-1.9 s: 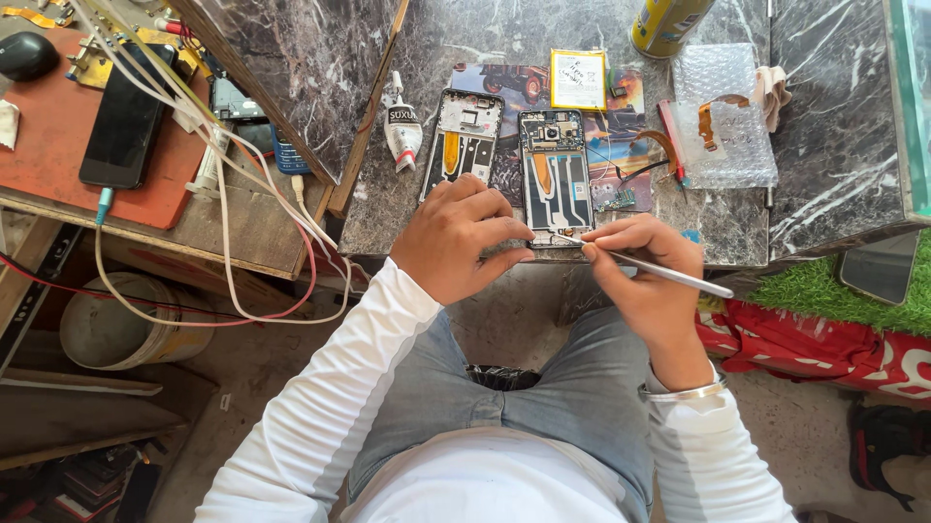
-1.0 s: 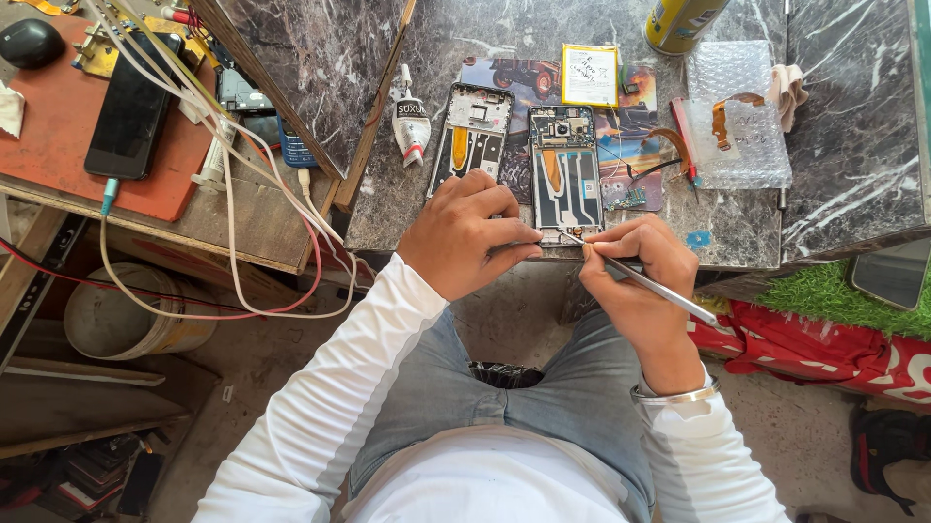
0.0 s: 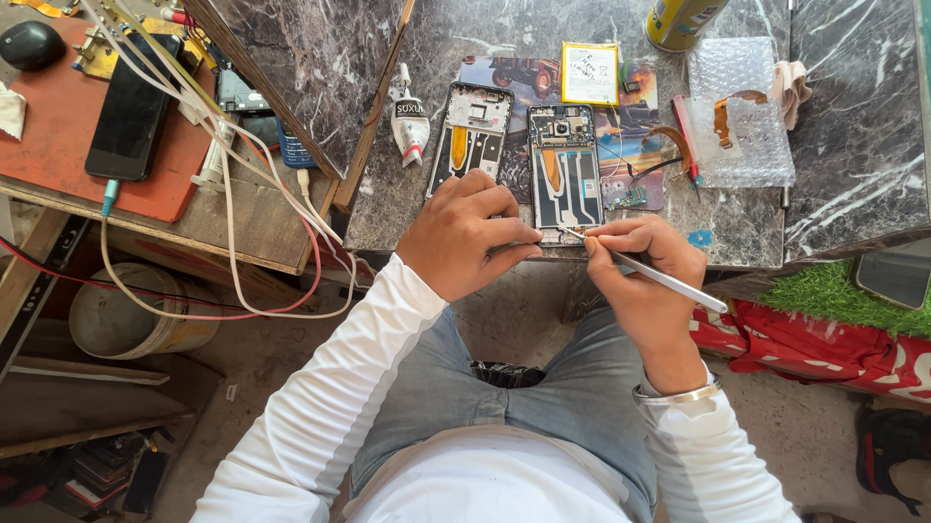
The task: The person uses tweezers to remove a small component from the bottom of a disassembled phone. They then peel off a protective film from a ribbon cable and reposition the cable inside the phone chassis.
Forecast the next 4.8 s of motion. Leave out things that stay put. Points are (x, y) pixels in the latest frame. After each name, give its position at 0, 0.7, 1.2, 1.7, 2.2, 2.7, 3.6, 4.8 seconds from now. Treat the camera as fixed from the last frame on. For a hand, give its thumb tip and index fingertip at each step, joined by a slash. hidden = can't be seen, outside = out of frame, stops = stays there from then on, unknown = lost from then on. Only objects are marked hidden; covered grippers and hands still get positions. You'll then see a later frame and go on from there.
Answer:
metal tweezers: (647, 270) (644, 278) (645, 278) (648, 278) (661, 261) (725, 255) (671, 203) (701, 171)
left hand: (535, 258)/(529, 239) (534, 258)/(528, 240) (534, 258)/(528, 240) (534, 259)/(528, 239) (535, 258)/(529, 241) (534, 258)/(529, 240) (526, 257)/(519, 239) (514, 195)/(505, 192)
right hand: (590, 238)/(605, 243) (588, 247)/(605, 252) (591, 249)/(608, 255) (590, 253)/(603, 255) (598, 248)/(607, 249) (690, 227)/(704, 225) (633, 221)/(639, 182) (671, 169)/(672, 164)

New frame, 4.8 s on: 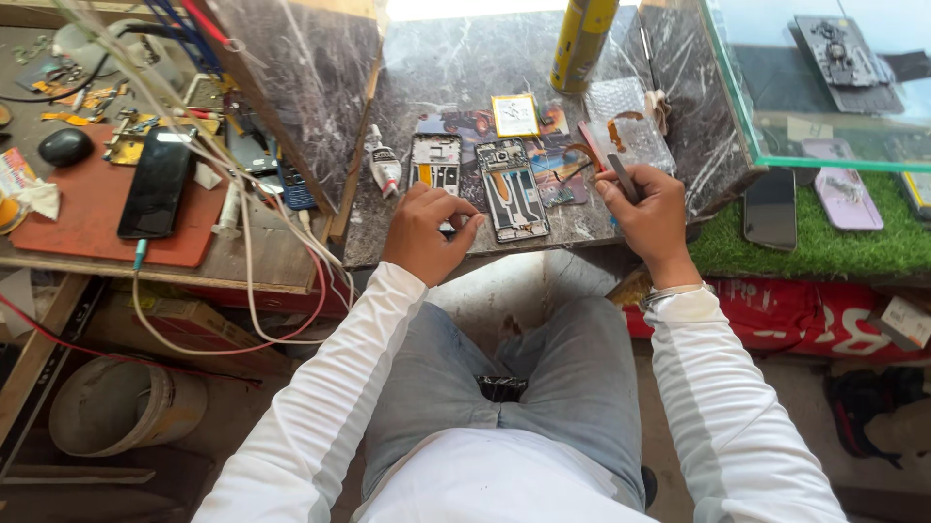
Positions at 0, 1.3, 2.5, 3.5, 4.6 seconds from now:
metal tweezers: (626, 182) (668, 188) (640, 154) (593, 159) (612, 187)
orange ribbon cable: (612, 126) (612, 126) (594, 150) (557, 149) (567, 169)
left hand: (478, 221)/(471, 220) (443, 241)/(436, 222) (451, 239)/(446, 224) (458, 204)/(454, 193) (481, 159)/(478, 143)
right hand: (602, 183)/(602, 180) (638, 199)/(636, 190) (605, 187)/(599, 179) (545, 183)/(553, 178) (566, 215)/(570, 209)

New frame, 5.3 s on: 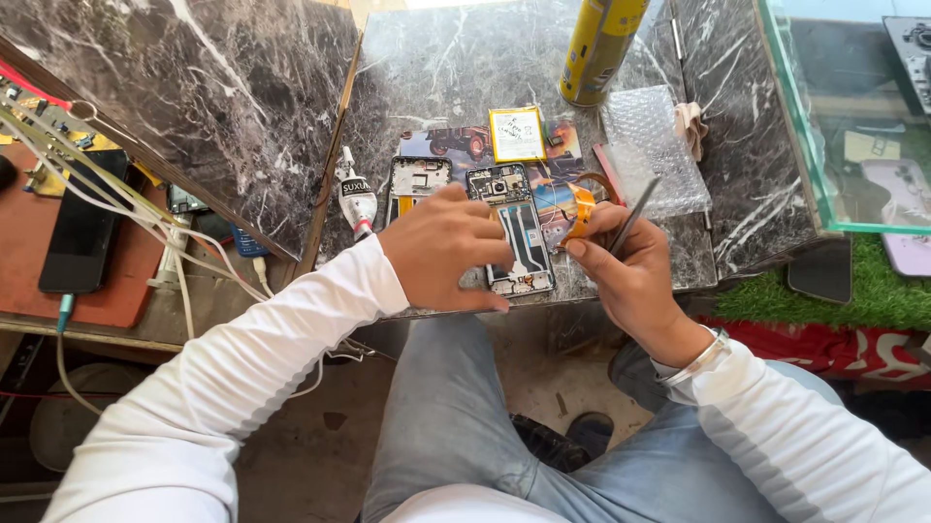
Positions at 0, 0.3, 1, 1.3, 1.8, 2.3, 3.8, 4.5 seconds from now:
metal tweezers: (631, 221) (641, 194) (655, 172) (630, 183) (542, 210) (550, 239) (547, 228) (564, 217)
orange ribbon cable: (582, 206) (593, 188) (605, 167) (585, 180) (522, 202) (530, 230) (526, 232) (545, 186)
open phone chassis with camera board: (511, 230) (515, 228) (513, 207) stops
left hand: (500, 309)/(492, 270) (505, 309)/(488, 254) (503, 279)/(481, 236) (510, 283)/(495, 233) (517, 248)/(507, 218) (512, 262)/(514, 250) (523, 255)/(518, 227) (509, 227)/(495, 200)
right hand: (578, 246)/(588, 238) (586, 225)/(593, 212) (599, 206)/(608, 195) (579, 213)/(584, 205) (524, 246)/(542, 244) (536, 264)/(547, 265) (536, 245)/(525, 244) (553, 235)/(546, 218)

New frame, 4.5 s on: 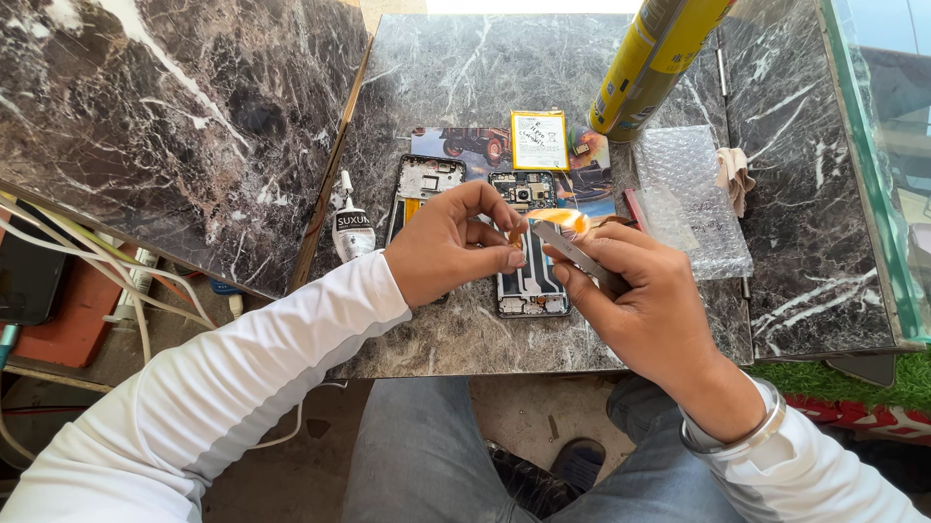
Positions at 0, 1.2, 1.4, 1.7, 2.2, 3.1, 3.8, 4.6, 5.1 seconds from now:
metal tweezers: (579, 257) (624, 205) (618, 223) (610, 228) (612, 229) (614, 207) (604, 151) (585, 147) (584, 143)
orange ribbon cable: (560, 219) (478, 306) (479, 296) (481, 294) stops
left hand: (517, 259)/(504, 228) (486, 290)/(501, 286) (491, 281)/(504, 273) (487, 274)/(497, 267) (487, 267)/(497, 258) (486, 267)/(495, 260) (486, 269)/(496, 260) (494, 272)/(500, 263) (494, 270)/(500, 261)
right hand: (565, 275)/(559, 255) (567, 220)/(566, 203) (562, 234)/(558, 215) (558, 234)/(554, 216) (560, 234)/(555, 217) (560, 218)/(561, 207) (585, 171)/(569, 166) (565, 167)/(557, 163) (562, 166)/(555, 165)

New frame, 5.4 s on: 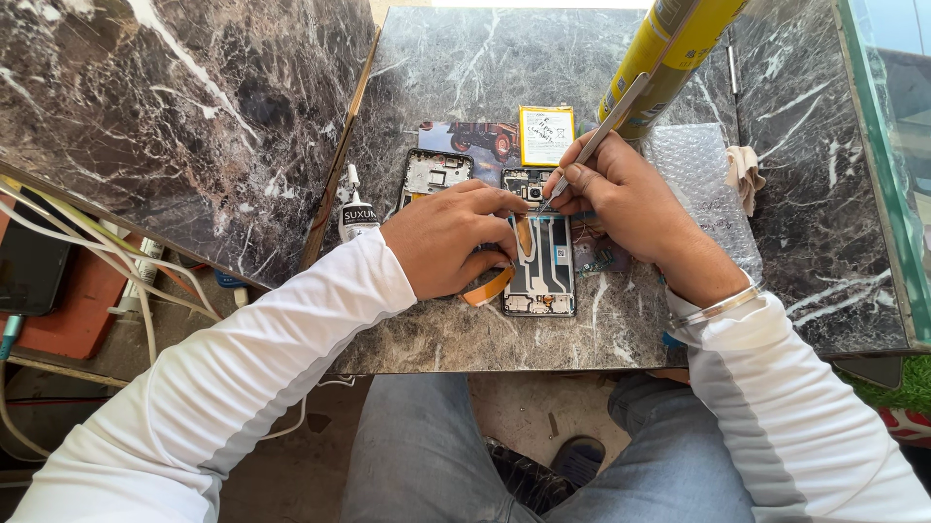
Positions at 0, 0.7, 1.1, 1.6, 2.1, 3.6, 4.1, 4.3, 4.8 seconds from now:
metal tweezers: (594, 142) (600, 144) (597, 144) (595, 144) (592, 147) (542, 203) (529, 199) (532, 201) (559, 224)
blue protective film: (551, 222) (551, 222) (551, 222) (551, 222) (551, 222) (547, 222) (554, 225) (557, 225) (541, 248)
right hand: (570, 167)/(563, 165) (573, 171)/(569, 166) (571, 177)/(567, 162) (572, 174)/(567, 164) (568, 173)/(564, 168) (533, 233)/(539, 195) (533, 229)/(545, 192) (535, 232)/(550, 198) (561, 245)/(558, 221)

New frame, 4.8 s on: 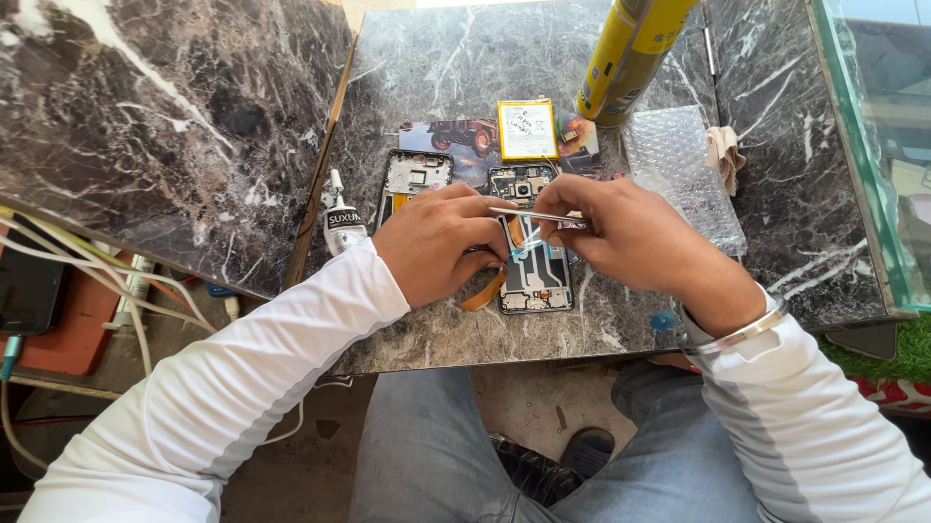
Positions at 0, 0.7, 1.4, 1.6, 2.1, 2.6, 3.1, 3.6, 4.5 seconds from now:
metal tweezers: (550, 216) (565, 225) (566, 231) (562, 250) (557, 258) (577, 243) (584, 235) (586, 218) (551, 265)
blue protective film: (532, 241) (533, 263) (546, 257) (542, 252) (537, 275) (571, 267) (586, 259) (598, 244) (518, 255)
right hand: (553, 237)/(549, 213) (571, 239)/(557, 234) (572, 260)/(570, 229) (565, 263)/(568, 246) (573, 270)/(552, 255) (587, 256)/(561, 234) (600, 247)/(574, 228) (606, 227)/(590, 211) (551, 279)/(551, 249)

